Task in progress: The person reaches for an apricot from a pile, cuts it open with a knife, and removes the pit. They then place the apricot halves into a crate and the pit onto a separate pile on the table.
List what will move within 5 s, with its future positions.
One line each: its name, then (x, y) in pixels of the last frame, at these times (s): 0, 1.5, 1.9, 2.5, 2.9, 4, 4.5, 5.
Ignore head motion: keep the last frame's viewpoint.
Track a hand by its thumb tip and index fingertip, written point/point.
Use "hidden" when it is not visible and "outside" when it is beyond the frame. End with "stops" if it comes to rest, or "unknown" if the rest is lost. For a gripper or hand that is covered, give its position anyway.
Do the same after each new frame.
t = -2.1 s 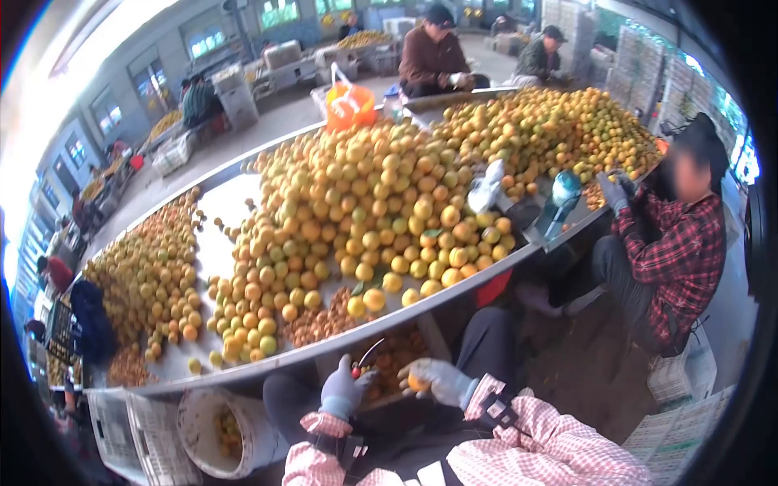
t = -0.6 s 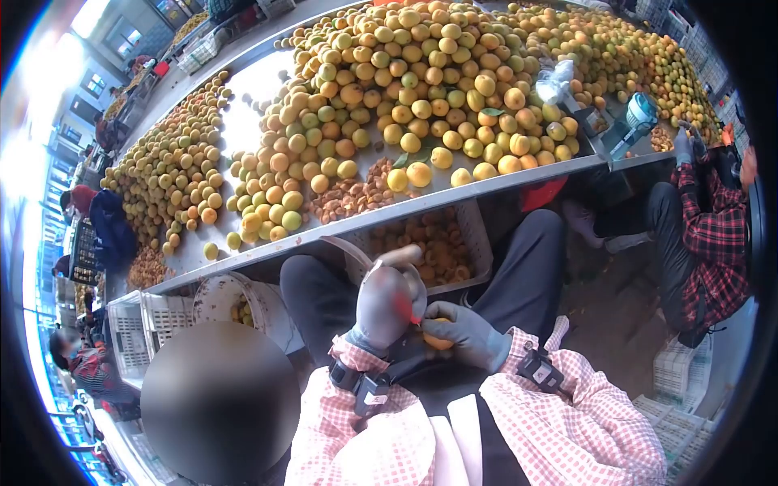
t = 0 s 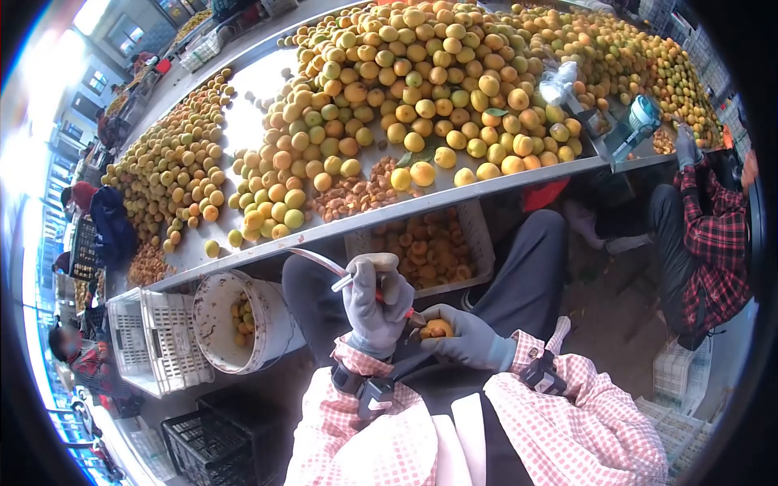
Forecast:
red-handled curved knife: (353, 279) (352, 257) (320, 242) (305, 183) (270, 192) (343, 264) (430, 276) (431, 277)
orange apricot: (436, 330) (426, 309) (402, 289) (375, 218) (380, 191) hidden hidden hidden
yellow apricot: (422, 174) (422, 174) (422, 174) (422, 174) (422, 174) (417, 171) (443, 284) (449, 293)
left hand: (357, 265)/(390, 261) (353, 234)/(377, 232) (339, 223)/(360, 220) (300, 163)/(319, 156) (266, 178)/(282, 170) (359, 249)/(373, 254) (422, 298)/(414, 284) (427, 287)/(424, 271)
right hand: (420, 344)/(416, 321) (423, 297)/(412, 297) (391, 272)/(385, 283) (368, 202)/(363, 208) (360, 171)/(363, 184) (411, 184)/(415, 161) (434, 275)/(426, 269) (450, 272)/(437, 282)

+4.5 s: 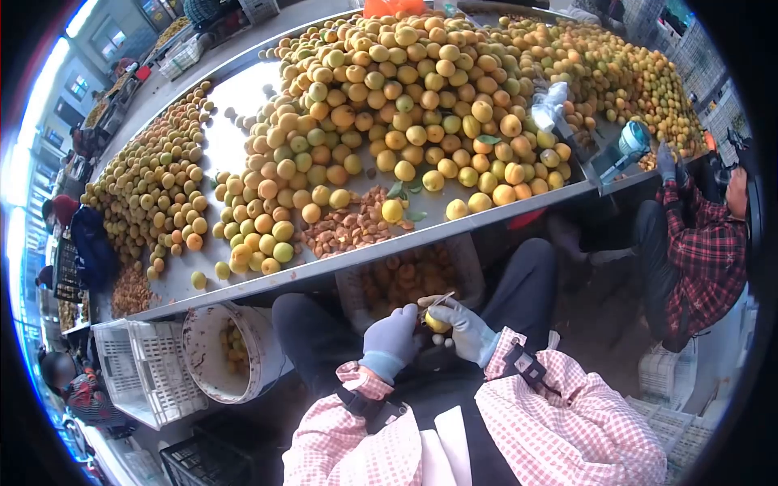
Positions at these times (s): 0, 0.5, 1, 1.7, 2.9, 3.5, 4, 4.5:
red-handled curved knife: (425, 310) (428, 313) (434, 321) (431, 339) (449, 358) (443, 358) (446, 355) (445, 345)
yellow apricot: (439, 318) (446, 327) (449, 336) (444, 349) (466, 351) (473, 350) (466, 350) (462, 346)
left hand: (419, 331)/(410, 318) (424, 323)/(421, 308) (429, 339)/(421, 302) (413, 350)/(422, 314) (444, 379)/(446, 330) (435, 373)/(441, 336) (444, 375)/(446, 336) (444, 364)/(442, 330)
right hand: (432, 313)/(422, 305) (447, 310)/(434, 317) (446, 327)/(438, 326) (432, 368)/(433, 342) (460, 376)/(447, 345) (464, 377)/(457, 337) (454, 380)/(457, 334) (446, 367)/(460, 329)

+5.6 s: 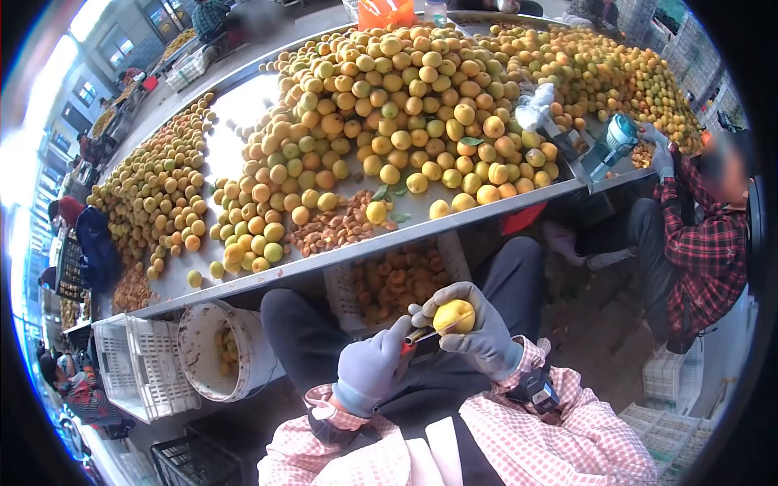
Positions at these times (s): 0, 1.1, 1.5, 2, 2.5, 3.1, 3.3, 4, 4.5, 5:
red-handled curved knife: (417, 340) (416, 346) (415, 346) (419, 352) (420, 326) (425, 318) (421, 321) (418, 315) (416, 314) (410, 310)
yellow apricot: (455, 317) (453, 329) (453, 331) (451, 335) (444, 314) (442, 302) (445, 304) (436, 294) (437, 295) (424, 297)
left hand: (409, 350)/(406, 320) (413, 359)/(408, 333) (415, 360)/(412, 334) (411, 362)/(410, 339) (419, 350)/(408, 336) (432, 343)/(418, 330) (423, 345)/(411, 331) (421, 341)/(407, 328) (414, 333)/(403, 323) (409, 331)/(396, 323)
right hand: (442, 348)/(440, 304) (451, 356)/(438, 312) (447, 356)/(436, 314) (435, 369)/(433, 326) (449, 318)/(434, 291) (461, 296)/(430, 284) (446, 304)/(429, 282) (457, 295)/(433, 272) (434, 304)/(433, 276) (425, 303)/(426, 278)

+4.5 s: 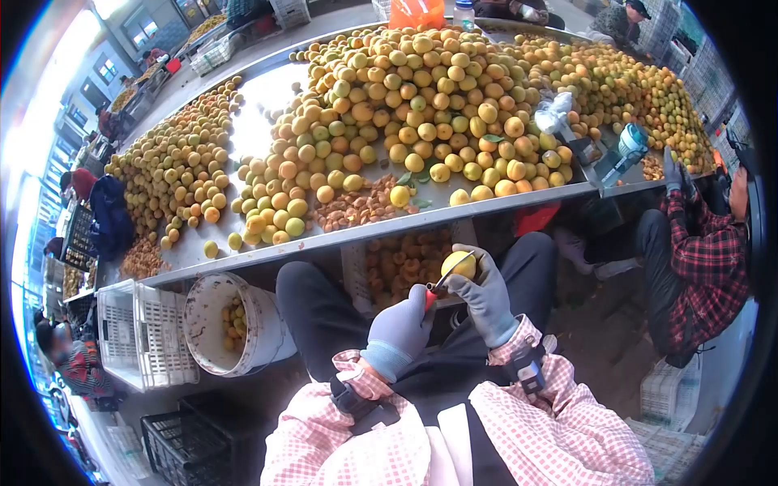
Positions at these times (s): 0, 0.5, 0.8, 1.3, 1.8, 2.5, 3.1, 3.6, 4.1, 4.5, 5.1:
red-handled curved knife: (435, 289) (429, 285) (426, 285) (427, 286) (400, 296) (435, 294) (428, 271) (418, 267) (413, 255) (422, 261) (419, 291)
yellow apricot: (458, 267) (446, 269) (444, 267) (441, 270) (455, 256) (444, 311) (436, 295) (431, 284) (434, 284) (440, 281) (449, 295)
left hand: (432, 308)/(422, 297) (426, 306)/(414, 297) (425, 308)/(412, 299) (425, 306)/(413, 299) (412, 317)/(402, 309) (447, 331)/(434, 277) (449, 296)/(433, 258) (450, 303)/(415, 255) (428, 268)/(433, 260) (447, 286)/(428, 257) (467, 321)/(438, 267)
right hand: (457, 273)/(455, 250) (447, 273)/(447, 253) (441, 281)/(446, 257) (451, 268)/(436, 261) (470, 248)/(458, 250) (446, 282)/(425, 297) (455, 269)/(442, 280) (445, 253)/(434, 263) (443, 267)/(445, 269) (449, 253)/(439, 261) (471, 257)/(459, 272)

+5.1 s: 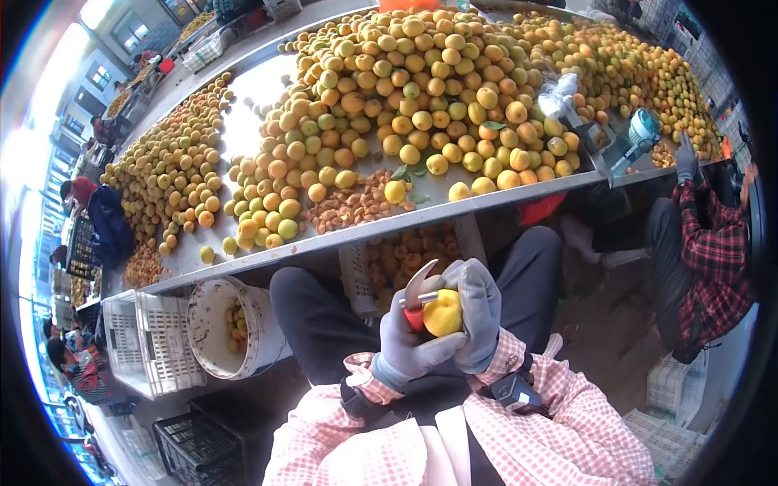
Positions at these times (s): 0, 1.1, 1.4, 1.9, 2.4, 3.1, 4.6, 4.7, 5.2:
red-handled curved knife: (412, 304) (394, 206) (394, 206) (394, 206) (394, 206) (394, 206) (394, 206) (394, 206) (402, 202)
yellow apricot: (442, 312) (430, 272) (440, 282) (455, 261) (443, 281) (457, 301) (460, 270) (469, 264) (469, 243)
left hand: (461, 341)/(431, 281) (448, 286)/(429, 230) (458, 301)/(441, 242) (467, 267)/(447, 255) (457, 271)/(440, 254) (470, 309)/(456, 265) (429, 250)/(420, 227) (403, 224)/(392, 202) (385, 210)/(377, 203)
right hand: (466, 271)/(453, 288) (430, 246)/(411, 251) (440, 238)/(416, 246) (462, 235)/(449, 247) (457, 246)/(444, 262) (455, 270)/(442, 269) (475, 242)/(442, 253) (487, 239)/(450, 246) (458, 262)/(465, 226)

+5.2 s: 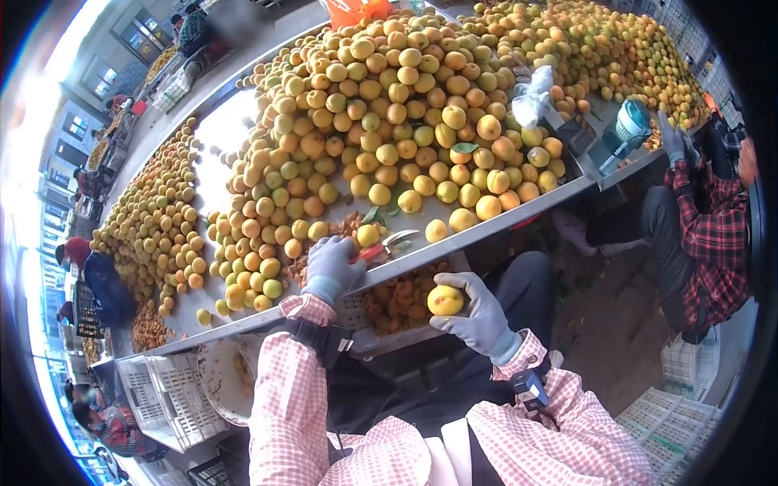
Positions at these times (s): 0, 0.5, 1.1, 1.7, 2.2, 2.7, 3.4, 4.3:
red-handled curved knife: (378, 249) (371, 242) (353, 227) (389, 340) (403, 374) (398, 391) (406, 382) (405, 363)
yellow apricot: (446, 300) (440, 288) (409, 273) (427, 338) (448, 356) (440, 380) (431, 385) (428, 342)
left hand: (361, 263)/(352, 256) (360, 256)/(353, 241) (341, 251)/(337, 227) (409, 366)/(391, 322) (412, 391)/(404, 363) (409, 401)/(397, 380) (404, 388)/(398, 376) (412, 385)/(399, 375)
right hand: (437, 321)/(441, 282) (430, 284)/(421, 273) (394, 287)/(392, 254) (410, 368)/(408, 321) (431, 384)/(432, 342) (424, 407)/(422, 371) (416, 407)/(414, 369) (439, 350)/(417, 320)

